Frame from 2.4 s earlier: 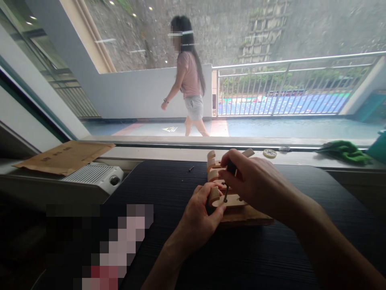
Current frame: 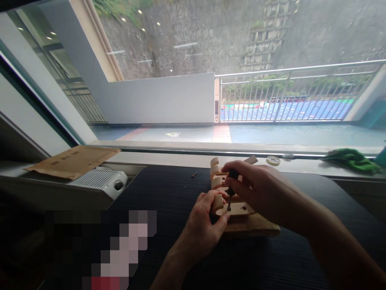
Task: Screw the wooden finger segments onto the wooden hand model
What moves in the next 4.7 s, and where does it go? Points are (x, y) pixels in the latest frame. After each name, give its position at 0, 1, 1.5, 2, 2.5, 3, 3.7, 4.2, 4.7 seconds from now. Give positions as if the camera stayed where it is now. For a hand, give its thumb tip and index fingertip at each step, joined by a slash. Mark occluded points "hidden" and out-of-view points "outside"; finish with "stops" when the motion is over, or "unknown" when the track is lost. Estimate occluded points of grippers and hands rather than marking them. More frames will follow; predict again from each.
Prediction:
right hand: (229, 179)/(223, 175) (226, 180)/(220, 173) (229, 181)/(219, 173) (231, 184)/(218, 177) (227, 183)/(217, 175) (227, 177)/(225, 175) (227, 181)/(224, 182) (227, 185)/(216, 179) (228, 177)/(225, 174)

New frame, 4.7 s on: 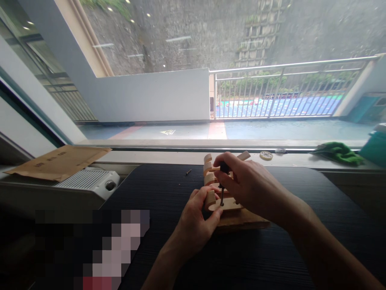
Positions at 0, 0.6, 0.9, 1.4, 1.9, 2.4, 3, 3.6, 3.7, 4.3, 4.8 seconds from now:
right hand: (219, 173)/(217, 170) (221, 174)/(212, 167) (221, 180)/(209, 169) (222, 172)/(215, 165) (223, 177)/(212, 165) (227, 172)/(222, 175) (218, 181)/(217, 184) (219, 179)/(215, 180) (221, 180)/(216, 181) (224, 181)/(219, 182) (220, 176)/(224, 181)

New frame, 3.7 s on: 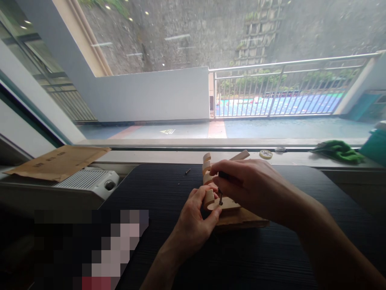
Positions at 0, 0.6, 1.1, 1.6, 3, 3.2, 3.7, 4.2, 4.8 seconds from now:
left hand: (218, 208)/(217, 192) (218, 207)/(219, 193) (218, 208)/(218, 194) (222, 212)/(215, 187) (226, 228)/(202, 175) (226, 227)/(203, 176) (228, 227)/(204, 175) (216, 211)/(205, 184) (210, 207)/(208, 202)
right hand: (219, 179)/(214, 181) (222, 180)/(217, 181) (218, 175)/(222, 180) (217, 174)/(227, 181) (218, 176)/(226, 182) (218, 176)/(226, 183) (218, 170)/(230, 178) (216, 176)/(217, 175) (218, 184)/(216, 182)

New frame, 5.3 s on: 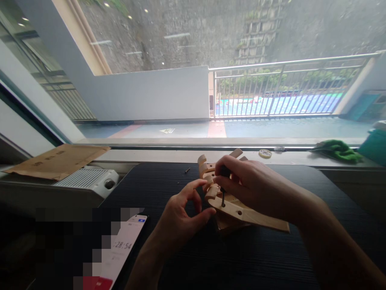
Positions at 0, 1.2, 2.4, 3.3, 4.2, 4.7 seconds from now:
black-handled screwdriver: (224, 180) (229, 188) stops
left hand: (212, 210)/(209, 185) (223, 222)/(218, 209) (228, 215)/(227, 198) (228, 213)/(227, 202) stops
right hand: (220, 180)/(219, 179) (236, 194)/(238, 199) (237, 194)/(228, 198) (233, 192)/(233, 197) (228, 187)/(233, 194) (229, 188)/(232, 195)

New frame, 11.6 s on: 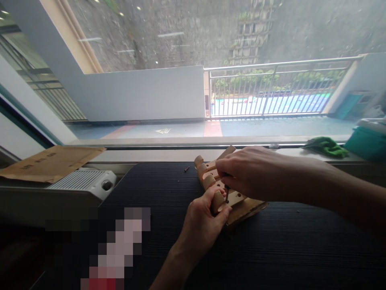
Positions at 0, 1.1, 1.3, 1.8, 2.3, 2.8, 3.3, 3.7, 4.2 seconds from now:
black-handled screwdriver: (227, 181) (230, 181) (228, 182) (232, 180) (230, 184) (220, 184) (220, 185) (220, 183) (217, 183)
left hand: (227, 207)/(228, 196) (227, 207)/(228, 195) (227, 207)/(228, 195) (228, 208)/(228, 195) (232, 211)/(226, 185) (224, 221)/(218, 179) (220, 203)/(221, 182) (221, 202)/(221, 186) (221, 202)/(219, 183)
right hand: (228, 182)/(230, 187) (232, 183)/(234, 186) (234, 186)/(230, 192) (233, 180)/(237, 182) (230, 182)/(236, 187) (222, 182)/(222, 184) (220, 182)/(217, 180) (216, 180)/(220, 180) (214, 176)/(214, 176)

